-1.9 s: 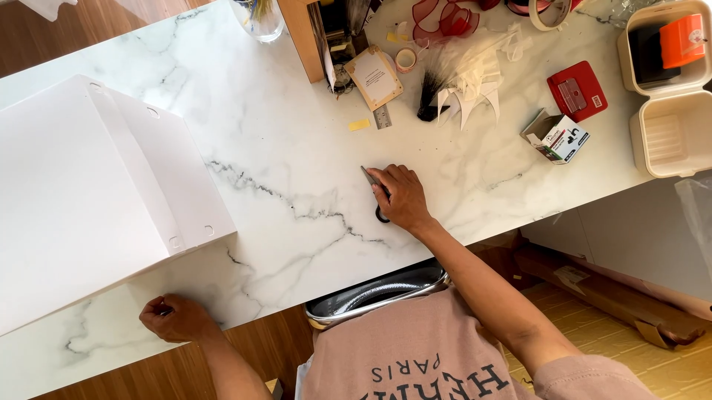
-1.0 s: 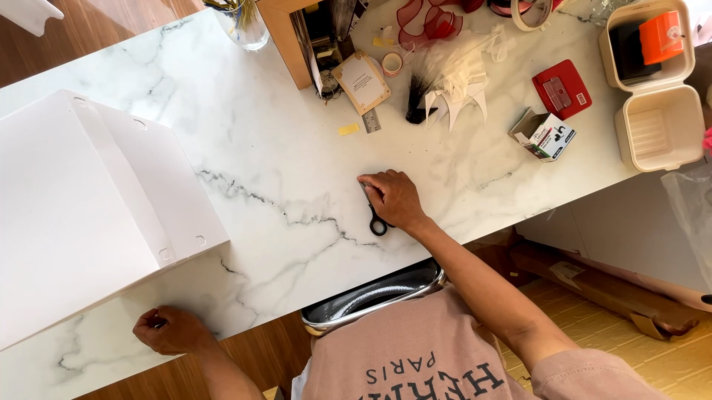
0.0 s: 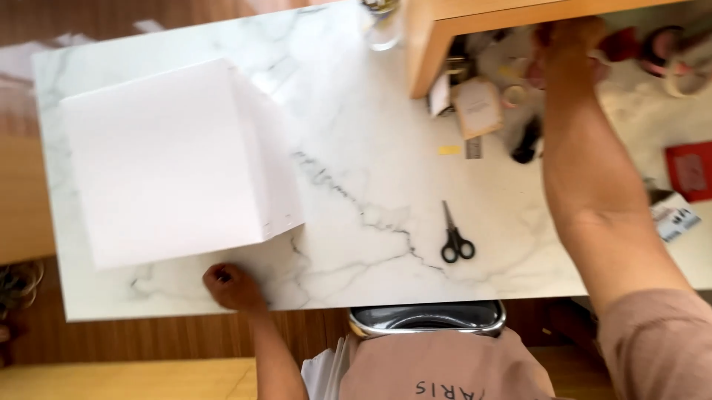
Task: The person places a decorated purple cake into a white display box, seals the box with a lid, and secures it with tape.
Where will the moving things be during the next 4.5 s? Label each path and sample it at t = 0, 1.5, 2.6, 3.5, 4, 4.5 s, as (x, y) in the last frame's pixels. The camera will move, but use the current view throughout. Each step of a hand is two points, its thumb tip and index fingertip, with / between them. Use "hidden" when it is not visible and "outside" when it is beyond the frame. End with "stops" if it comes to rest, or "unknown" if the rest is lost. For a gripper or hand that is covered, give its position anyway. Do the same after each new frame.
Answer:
black ballpoint pen: hidden (493, 244) (296, 303) (292, 271) (270, 288) (279, 294)
left hand: (223, 267)/(220, 267) (209, 274)/(207, 273) (234, 254)/(231, 241) (234, 251)/(233, 246) (238, 252)/(237, 246) (241, 253)/(244, 247)
right hand: outside (528, 212)/(497, 225) (283, 277)/(289, 255) (264, 254)/(259, 242) (252, 261)/(242, 250) (259, 259)/(252, 252)

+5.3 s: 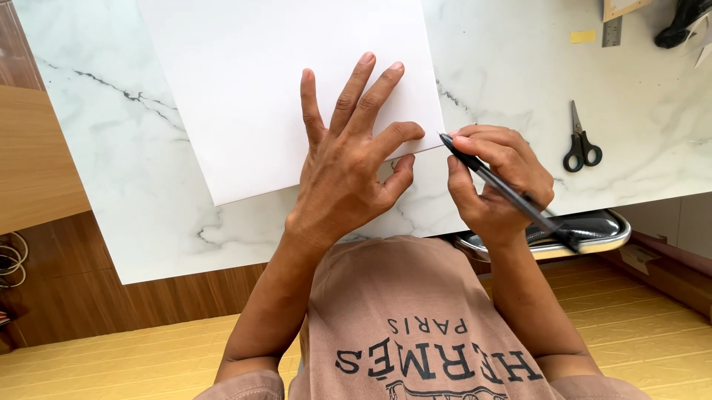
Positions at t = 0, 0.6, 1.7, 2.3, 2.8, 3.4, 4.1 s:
black ballpoint pen: (508, 192) (470, 220) (461, 216) (461, 215) (465, 215) stops
right hand: (453, 153)/(461, 141) (432, 179)/(443, 176) (425, 178)/(433, 176) (427, 177)/(434, 175) (430, 177)/(438, 175) stops

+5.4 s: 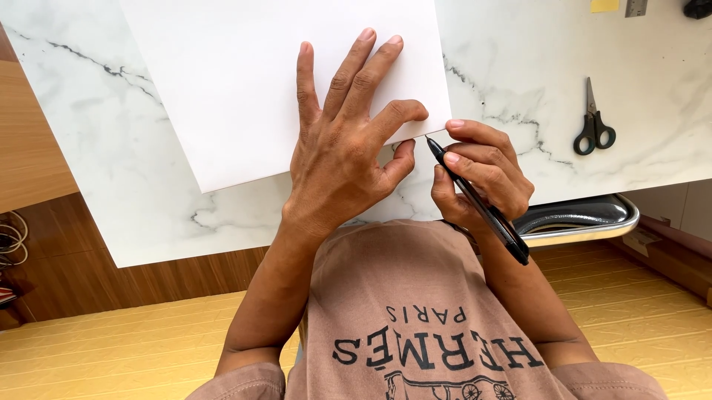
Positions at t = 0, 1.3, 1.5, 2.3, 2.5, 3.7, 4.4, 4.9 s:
right hand: (440, 158)/(450, 157) (444, 156)/(455, 155) (445, 156)/(455, 156) (449, 155)/(460, 152) stops

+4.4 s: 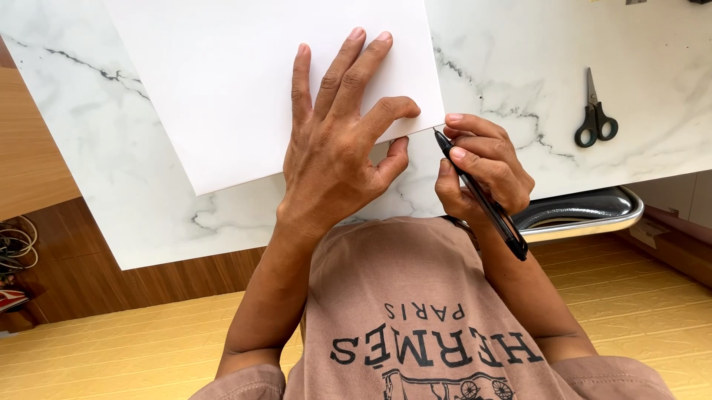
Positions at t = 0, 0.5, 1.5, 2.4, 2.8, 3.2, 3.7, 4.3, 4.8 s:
black ballpoint pen: (481, 194) (482, 199) (466, 206) (516, 149) (490, 61) (492, 52) stops
left hand: (404, 140)/(413, 120) (403, 143)/(410, 123) (401, 145)/(411, 125) (311, 205)/(315, 205) (151, 239)/(118, 221) (227, 198)/(233, 176) (239, 192)/(235, 178) (352, 208)/(320, 209) (360, 210)/(323, 213)
right hand: (445, 153)/(455, 150) (445, 156)/(456, 154) (430, 162)/(440, 164) (507, 127)/(540, 88) (486, 76)/(522, 23) (422, 141)/(428, 106) (564, 97)/(578, 72) outside outside

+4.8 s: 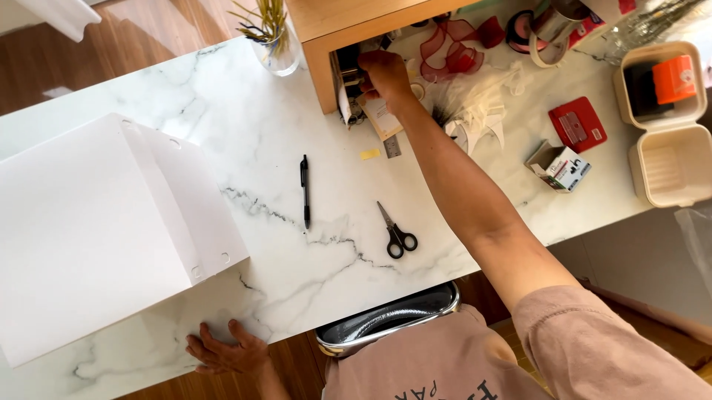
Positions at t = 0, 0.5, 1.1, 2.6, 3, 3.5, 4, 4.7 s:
small piece of tape: hidden hidden hidden (347, 218) (331, 229) (337, 256) stops
left hand: (231, 319)/(202, 325) (229, 317)/(202, 323) (227, 320)/(201, 326) (329, 278)/(320, 270) (328, 260)/(300, 238) (329, 263)/(316, 241) (331, 263)/(332, 247) (332, 260)/(335, 250)
right hand: (361, 61)/(357, 62) (362, 68)/(358, 71) (363, 95)/(367, 93) (353, 209)/(349, 209) (345, 239)/(338, 227) (344, 253)/(328, 191) (344, 258)/(324, 199) (345, 255)/(325, 199)

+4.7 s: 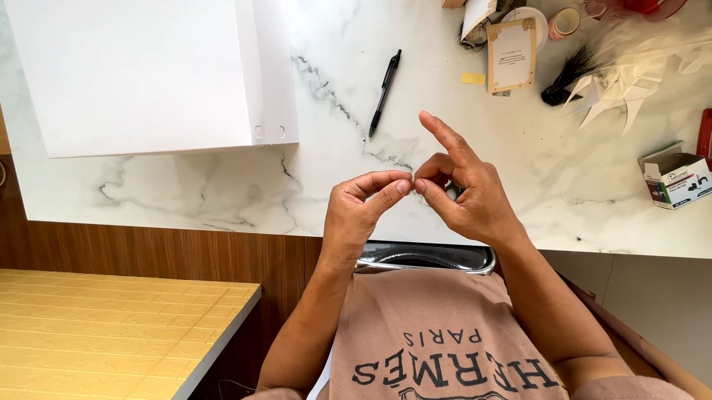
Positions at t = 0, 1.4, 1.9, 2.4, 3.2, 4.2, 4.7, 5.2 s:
small piece of tape: (413, 183) (404, 178) (401, 178) (382, 178) (250, 53) (238, 60) (235, 54) (230, 49)
left hand: (403, 185)/(408, 176) (400, 181)/(402, 174) (397, 189)/(389, 176) (377, 182)/(374, 177) (247, 112)/(235, 84) (245, 119)/(231, 82) (242, 121)/(229, 85) (234, 121)/(220, 93)
right hand: (419, 185)/(427, 112) (406, 188)/(407, 174) (409, 178)/(408, 179) (390, 177)/(392, 171) (265, 46)/(269, 60) (241, 53)/(247, 62) (235, 47)/(247, 47) (366, 100)/(364, 98)

